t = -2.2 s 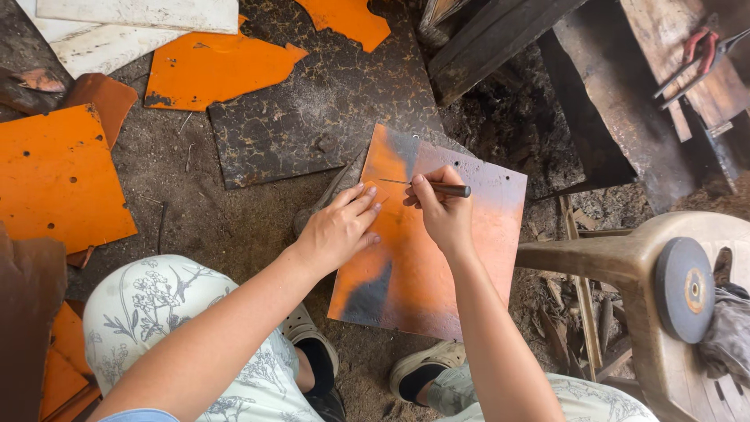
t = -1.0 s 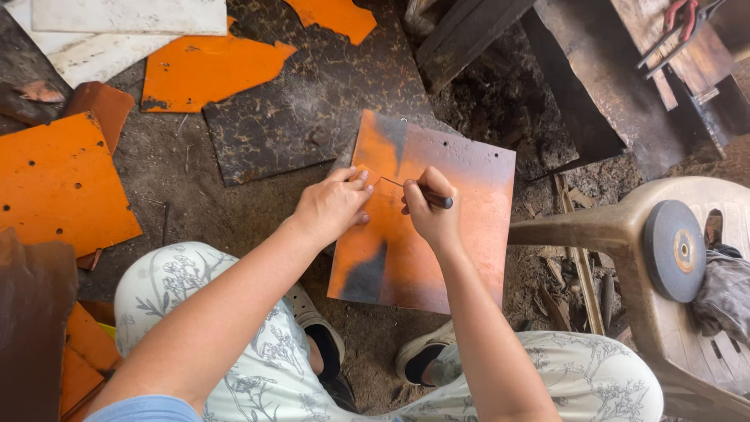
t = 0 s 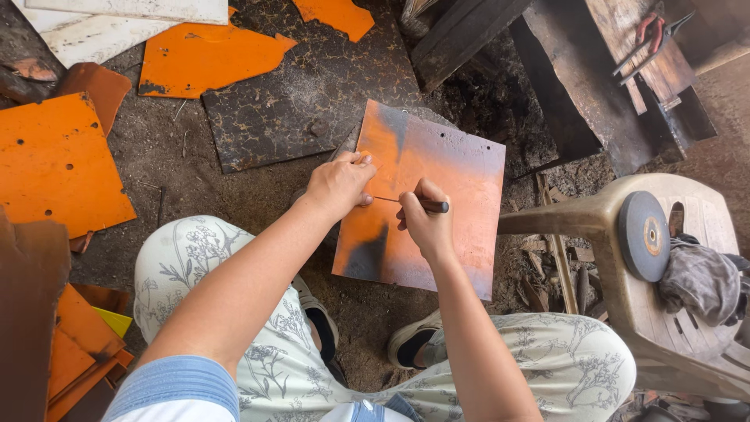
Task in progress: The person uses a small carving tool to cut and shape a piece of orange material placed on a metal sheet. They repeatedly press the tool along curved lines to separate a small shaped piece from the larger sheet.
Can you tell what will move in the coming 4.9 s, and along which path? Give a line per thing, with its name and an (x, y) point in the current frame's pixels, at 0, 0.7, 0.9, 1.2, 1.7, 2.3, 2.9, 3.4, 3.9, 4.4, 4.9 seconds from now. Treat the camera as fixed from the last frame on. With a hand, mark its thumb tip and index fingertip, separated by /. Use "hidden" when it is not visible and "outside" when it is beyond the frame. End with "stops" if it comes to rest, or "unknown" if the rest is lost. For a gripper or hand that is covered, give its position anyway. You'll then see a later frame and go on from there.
awl with dark wooden handle: (416, 204) (365, 255) (384, 258) (408, 213) (390, 189) (395, 196) (400, 219) (437, 134) (381, 128) (369, 123) (384, 120)
left hand: (368, 200)/(367, 173) (369, 198)/(369, 170) (366, 202)/(366, 172) (374, 201)/(381, 139) (373, 204)/(381, 137) (363, 206)/(372, 177) (369, 179)/(368, 173) (376, 198)/(362, 178) (364, 191)/(360, 168) stops
right hand: (405, 194)/(410, 207) (360, 234)/(366, 253) (377, 244)/(379, 254) (397, 203)/(402, 214) (378, 173)/(390, 187) (386, 186)/(401, 197) (388, 205)/(403, 217) (418, 127)/(431, 130) (360, 127)/(373, 134) (352, 122)/(373, 126) (369, 114)/(383, 122)

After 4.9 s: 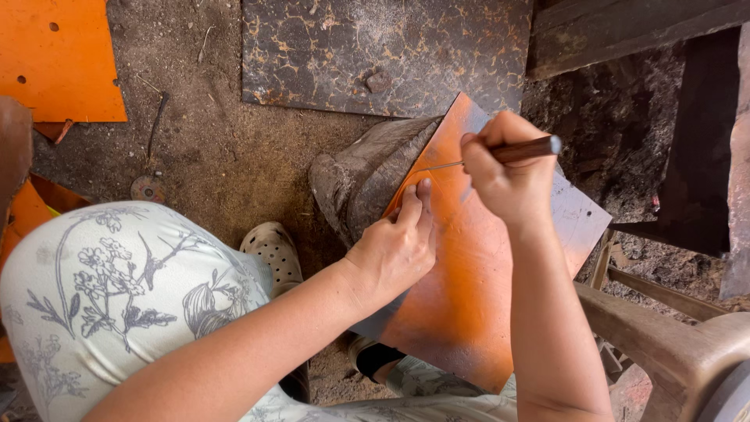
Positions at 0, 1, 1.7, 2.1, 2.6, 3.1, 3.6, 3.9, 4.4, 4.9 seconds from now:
awl with dark wooden handle: (492, 155) outside outside outside outside outside outside outside outside outside
small curved orange template piece: (411, 191) (425, 172) (457, 248) (463, 262) (463, 264) (462, 253) (463, 254) (475, 263) (475, 263) (471, 248)
left hand: (411, 232)/(417, 199) (426, 207)/(419, 151) (453, 247)/(463, 259) (437, 234)/(458, 249) (449, 309)/(490, 240) (456, 288)/(475, 233) (457, 286)/(474, 229) (458, 195)/(472, 141) (443, 208)/(455, 178) (456, 291)/(480, 249)
right hand: (473, 135)/(491, 158) outside/(726, 398) outside outside outside outside outside outside outside outside

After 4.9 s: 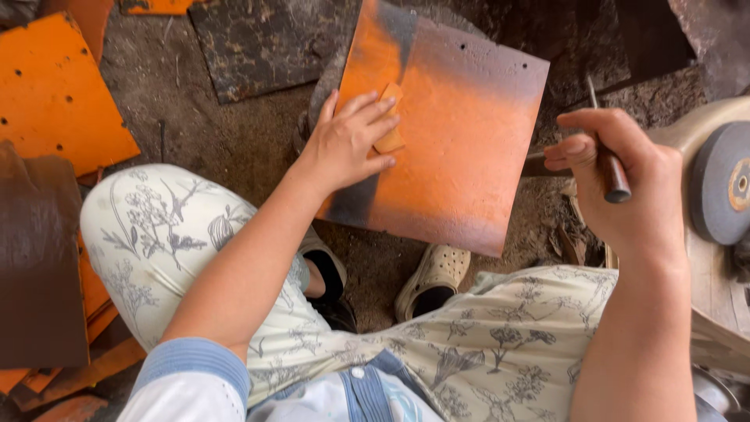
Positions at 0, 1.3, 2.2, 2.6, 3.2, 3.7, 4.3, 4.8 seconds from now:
awl with dark wooden handle: (605, 147) (445, 77) (431, 74) (445, 88) (423, 138) (449, 131) (464, 175) (470, 176)
left hand: (392, 162)/(395, 119) (382, 156)/(384, 134) (381, 159)/(379, 139) (381, 160)/(378, 140) (379, 161)/(379, 131) (386, 155)/(389, 132) (401, 178)/(400, 146) (390, 158)/(398, 131)
right hand: (569, 133)/(571, 126) (421, 65)/(435, 80) (407, 53)/(418, 74) (424, 68)/(434, 89) (417, 106)/(413, 128) (440, 139)/(435, 147) (450, 155)/(445, 169) (456, 160)/(457, 174)

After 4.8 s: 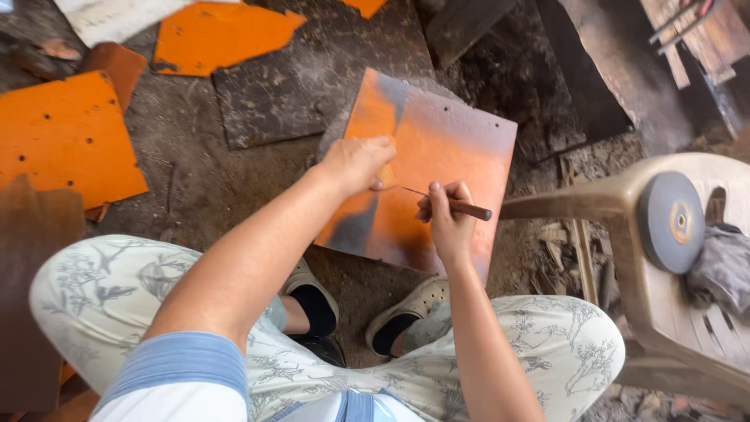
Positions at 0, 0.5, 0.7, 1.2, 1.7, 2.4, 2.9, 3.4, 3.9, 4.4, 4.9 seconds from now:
awl with dark wooden handle: (449, 203) (408, 208) (422, 201) (493, 174) (360, 139) (348, 137) (394, 110) (544, 133) (665, 181) outside outside
small curved orange template piece: (386, 168) (386, 168) (386, 168) (386, 168) (386, 168) (386, 168) (386, 168) (373, 161) (358, 154) (377, 170) (400, 190)
left hand: (376, 189)/(383, 165) (368, 183)/(375, 169) (365, 182)/(369, 174) (402, 191)/(398, 184) (406, 198)/(407, 184) (392, 196)/(394, 182) (411, 217)/(397, 171) (400, 164)/(390, 153) (374, 146)/(359, 122) (414, 150)/(420, 153) (390, 202)/(408, 177)
right hand: (436, 188)/(437, 201) (393, 191)/(397, 206) (406, 187)/(410, 200) (474, 153)/(480, 169) (337, 144)/(350, 158) (322, 141)/(346, 147) (372, 102)/(384, 122) (549, 107)/(527, 121) (712, 161)/(654, 169) outside/(729, 230) outside/(719, 247)

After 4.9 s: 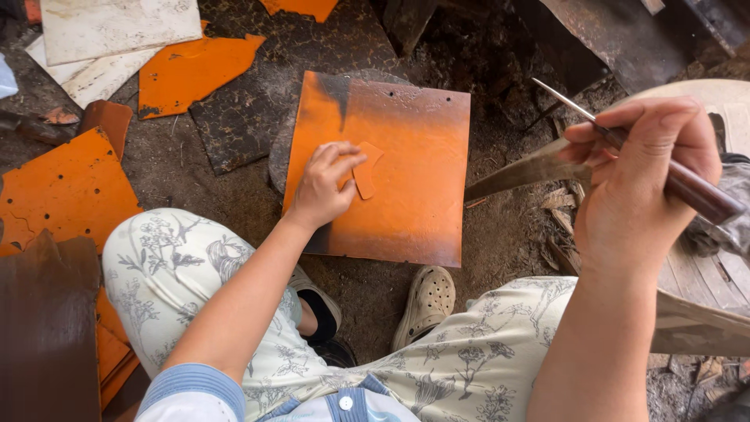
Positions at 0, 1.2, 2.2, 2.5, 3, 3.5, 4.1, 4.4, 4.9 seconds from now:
awl with dark wooden handle: (639, 150) (592, 151) (442, 117) (416, 120) (397, 113) (397, 113) (411, 131) (409, 142) (398, 155)
small curved orange template piece: (364, 170) (364, 163) (363, 152) stops
left hand: (354, 182)/(364, 156) (380, 194)/(358, 143) (375, 188)/(367, 150) (376, 186)/(368, 149) (378, 186)/(373, 154) (378, 186)/(374, 151) (376, 185)/(369, 158) (375, 184)/(366, 159) (372, 175)/(370, 148)
right hand: (676, 128)/(612, 145) (618, 108)/(569, 132) (420, 95)/(430, 104) (390, 104)/(404, 114) (388, 92)/(394, 112) (387, 95)/(392, 115) (402, 115)/(409, 133) (400, 122)/(408, 141) (386, 137)/(396, 155)

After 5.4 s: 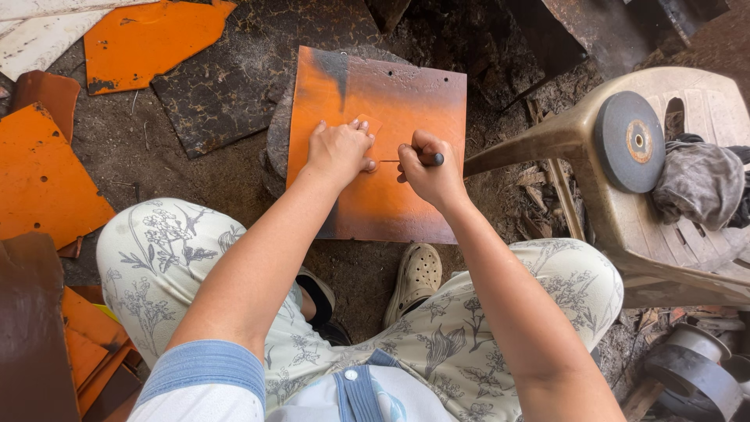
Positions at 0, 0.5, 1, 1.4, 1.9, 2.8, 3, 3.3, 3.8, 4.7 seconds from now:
awl with dark wooden handle: (415, 161) (404, 193) (407, 191) (406, 183) (421, 161) (392, 137) (388, 134) (388, 138) (396, 149) (434, 125)
left hand: (371, 167)/(369, 138) (371, 169)/(368, 138) (368, 169)/(359, 151) (369, 166)/(363, 143) (368, 167)/(367, 140) (376, 169)/(369, 87) (375, 169)/(369, 89) (376, 169)/(371, 92) (359, 149)/(370, 142) (372, 169)/(367, 163)
right hand: (402, 145)/(414, 162) (393, 175)/(405, 194) (398, 174)/(406, 192) (397, 168)/(404, 185) (406, 144)/(417, 161) (374, 122)/(391, 139) (369, 118)/(387, 136) (376, 124)/(393, 138) (381, 135)/(399, 149) (419, 107)/(427, 125)

